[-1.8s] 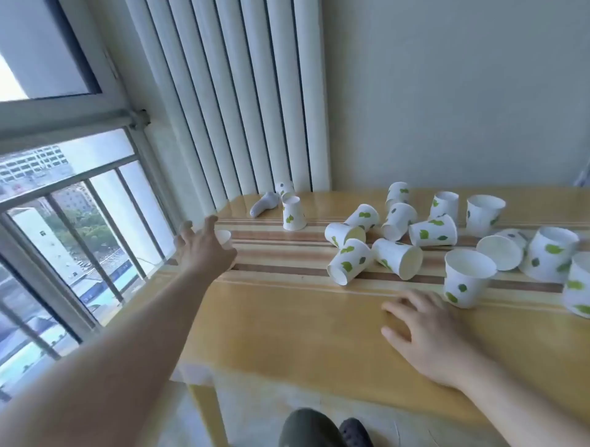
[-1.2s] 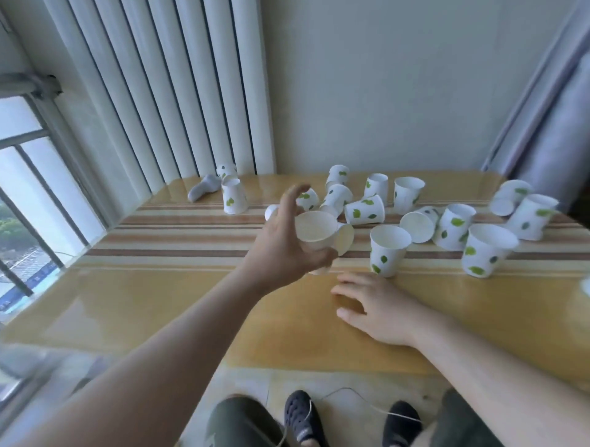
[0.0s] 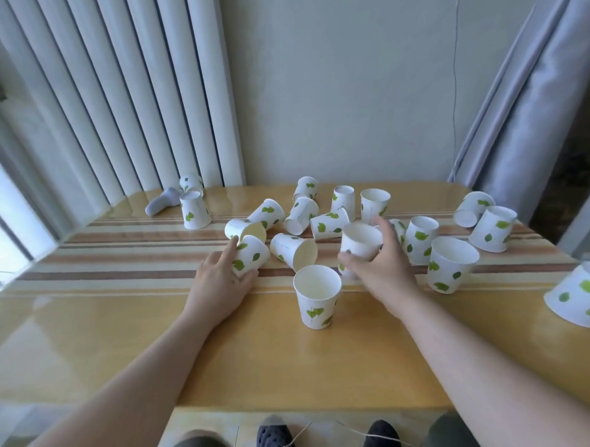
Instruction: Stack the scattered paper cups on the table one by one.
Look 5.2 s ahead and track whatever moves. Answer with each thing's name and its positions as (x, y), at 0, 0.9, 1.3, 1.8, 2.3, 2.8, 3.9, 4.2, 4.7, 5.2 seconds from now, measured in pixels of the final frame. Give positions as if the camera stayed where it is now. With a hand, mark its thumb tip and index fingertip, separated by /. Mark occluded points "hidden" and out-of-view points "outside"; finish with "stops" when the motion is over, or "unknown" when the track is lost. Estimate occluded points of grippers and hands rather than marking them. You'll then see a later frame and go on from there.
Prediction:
leaf-print paper cup: (317, 297) (312, 288) (321, 279) (319, 280) (318, 280) (317, 279) (338, 253) stops
leaf-print paper cup: (359, 249) (312, 268) hidden hidden hidden hidden hidden hidden hidden hidden
leaf-print paper cup: (249, 255) (234, 248) (302, 241) (312, 260) (312, 258) hidden hidden hidden hidden hidden
leaf-print paper cup: (244, 230) (244, 230) (244, 230) (244, 230) (217, 238) (308, 246) hidden hidden hidden hidden
leaf-print paper cup: (294, 252) (294, 252) (294, 252) (294, 252) (294, 252) hidden (315, 199) (320, 215) (324, 230) (323, 228)
leaf-print paper cup: (265, 215) (265, 215) (265, 215) (265, 215) (265, 215) (265, 215) (265, 215) (265, 215) (265, 215) (275, 200)
left hand: (255, 267)/(233, 235) (258, 263)/(240, 239) (326, 272)/(304, 222) (219, 249)/(208, 228) (229, 248)/(200, 223) (305, 251)/(297, 222) (332, 214)/(294, 170) (334, 231)/(320, 193) (274, 221)/(253, 195) (298, 203)/(266, 193)
right hand: (338, 254)/(366, 214) (297, 305)/(308, 262) (303, 298)/(315, 257) (304, 296)/(317, 260) (312, 296)/(316, 262) (310, 297)/(319, 257) (332, 268)/(342, 240) stops

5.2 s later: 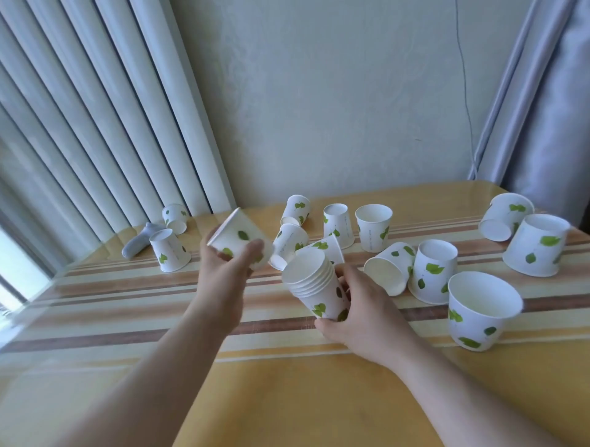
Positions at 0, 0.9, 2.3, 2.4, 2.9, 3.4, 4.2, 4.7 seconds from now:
leaf-print paper cup: (325, 300) (319, 313) (275, 312) (275, 309) (283, 304) (256, 296) (222, 283) (219, 289)
leaf-print paper cup: (241, 240) (303, 269) (270, 274) hidden hidden hidden hidden hidden
leaf-print paper cup: (170, 250) (170, 250) (192, 263) (207, 248) (241, 256) (248, 255) (217, 252) hidden
leaf-print paper cup: (175, 218) (175, 218) (175, 218) (175, 218) (175, 218) (175, 218) (175, 218) (155, 226)
left hand: (265, 244)/(234, 229) (221, 274)/(221, 266) (207, 272)/(216, 254) (224, 261)/(239, 248) (267, 277)/(272, 263) (193, 256)/(187, 244) (188, 219)/(187, 200) (160, 230)/(136, 206)
right hand: (317, 319)/(329, 284) (309, 335)/(320, 295) (264, 331)/(273, 299) (270, 330)/(277, 297) (277, 320)/(283, 285) (249, 314)/(256, 285) (210, 297)/(224, 267) (213, 306)/(219, 279)

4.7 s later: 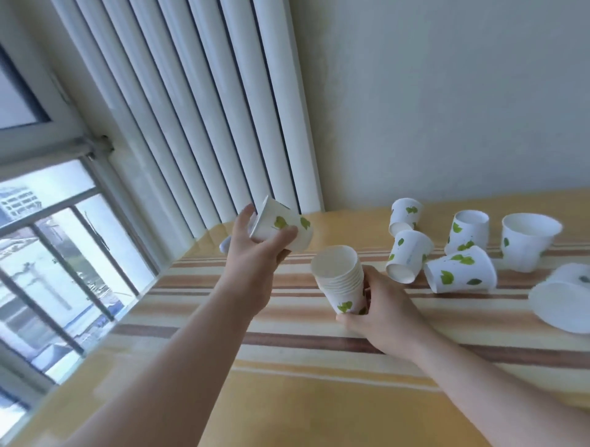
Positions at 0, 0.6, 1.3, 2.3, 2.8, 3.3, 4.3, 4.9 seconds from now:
leaf-print paper cup: (347, 300) (463, 335) (468, 325) (468, 323) (466, 326) (481, 316) stops
leaf-print paper cup: (281, 226) (410, 258) (437, 269) hidden hidden hidden hidden hidden
leaf-print paper cup: (408, 256) (408, 256) (408, 256) (397, 224) (425, 263) (452, 256) hidden hidden
leaf-print paper cup: (460, 270) (460, 270) (460, 270) (460, 270) (460, 270) (475, 258) (434, 234) (445, 254)
left hand: (296, 231)/(261, 205) (438, 285)/(404, 230) (389, 251)/(392, 245) (408, 220)/(391, 209) (390, 222)/(391, 229) (441, 280)/(449, 288) (484, 268)/(452, 242) (412, 224)/(394, 204)
right hand: (341, 318)/(346, 288) (457, 355)/(457, 310) (458, 342)/(475, 317) (456, 343)/(465, 307) (460, 347)/(469, 312) (477, 336)/(486, 301) (472, 337)/(477, 294) (474, 331)/(483, 300)

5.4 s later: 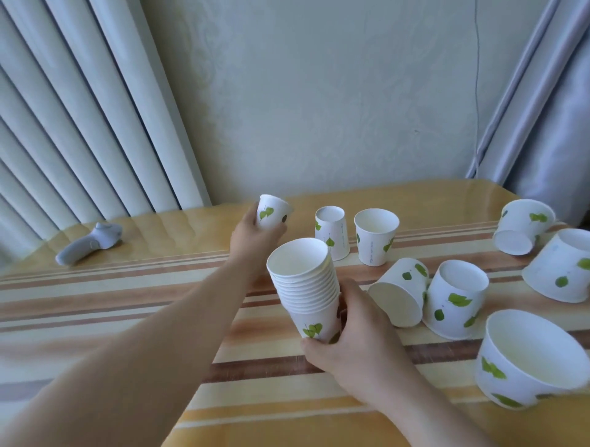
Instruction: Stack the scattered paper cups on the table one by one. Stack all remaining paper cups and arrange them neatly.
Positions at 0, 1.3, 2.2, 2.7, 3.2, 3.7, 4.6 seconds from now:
leaf-print paper cup: (316, 324) (285, 347) (234, 305) (248, 314) (269, 328) (311, 376) (309, 367)
leaf-print paper cup: (272, 214) (277, 272) hidden hidden hidden hidden hidden
leaf-print paper cup: (331, 232) (331, 232) (323, 245) (352, 205) (321, 282) hidden hidden
leaf-print paper cup: (529, 360) (529, 360) (529, 360) (529, 360) (529, 360) (528, 373) (436, 341)
left hand: (281, 226)/(274, 219) (304, 346)/(284, 305) (254, 316)/(225, 297) (265, 335)/(245, 303) (283, 355)/(270, 304) (333, 426)/(334, 333) (331, 411)/(331, 332)
right hand: (308, 343)/(320, 309) (305, 368)/(291, 313) (343, 244)/(321, 233) (320, 223)/(333, 203) (314, 329)/(336, 257) (471, 396)/(573, 308) (404, 357)/(436, 312)

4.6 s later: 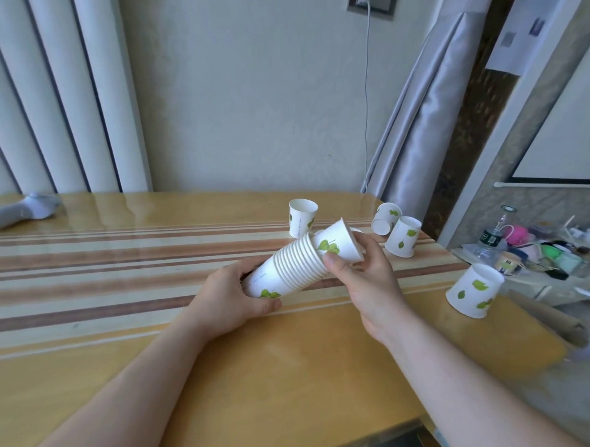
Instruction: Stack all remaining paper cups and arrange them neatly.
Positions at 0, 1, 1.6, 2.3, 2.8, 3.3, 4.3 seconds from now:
leaf-print paper cup: (264, 283) (262, 281) (261, 281) (262, 283) (247, 267) (251, 269) (253, 273)
leaf-print paper cup: hidden (371, 262) (363, 212) (336, 235) hidden hidden hidden
leaf-print paper cup: (314, 246) (314, 246) hidden hidden (307, 250) (342, 245) (317, 222)
left hand: (278, 306)/(278, 262) (276, 302)/(275, 261) (278, 302)/(275, 261) (276, 304)/(275, 261) (265, 280)/(254, 253) (268, 284)/(260, 250) (271, 290)/(266, 254)
right hand: (322, 257)/(338, 235) (364, 270)/(379, 254) (339, 234)/(349, 203) (312, 259)/(318, 231) (293, 272)/(298, 230) (331, 253)/(346, 238) (314, 231)/(322, 202)

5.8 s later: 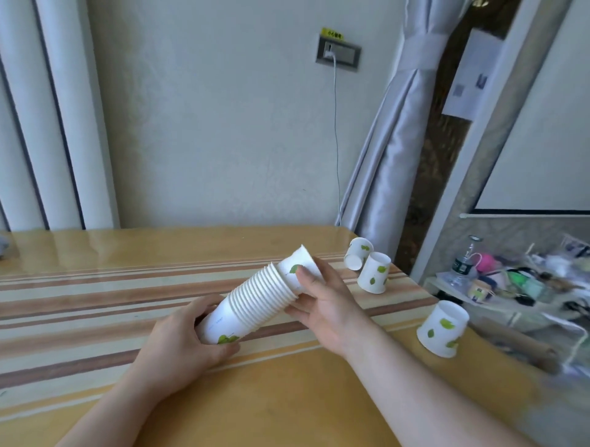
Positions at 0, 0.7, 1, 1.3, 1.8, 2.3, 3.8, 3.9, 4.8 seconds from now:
leaf-print paper cup: (219, 327) (245, 330) (315, 320) (331, 317) (332, 319) (334, 317) (320, 308) (320, 309) (326, 313)
leaf-print paper cup: (443, 328) (443, 328) (443, 328) (432, 322) (413, 313) (408, 301) hidden hidden hidden
leaf-print paper cup: (374, 273) (374, 273) (374, 273) (374, 273) (374, 273) (374, 273) (373, 273) (379, 276) (392, 290)
left hand: (236, 350)/(231, 310) (260, 354)/(247, 316) (328, 343)/(314, 304) (347, 331)/(326, 312) (348, 331)/(327, 315) (350, 323)/(330, 310) (337, 319)/(317, 297) (338, 320)/(320, 298) (343, 326)/(327, 297)
right hand: (293, 272)/(295, 262) (344, 351)/(352, 308) (359, 341)/(354, 326) (430, 324)/(412, 292) (411, 326)/(431, 313) (399, 313)/(409, 280) (372, 265)/(375, 250) (379, 278)/(383, 252) (381, 284)/(395, 271)

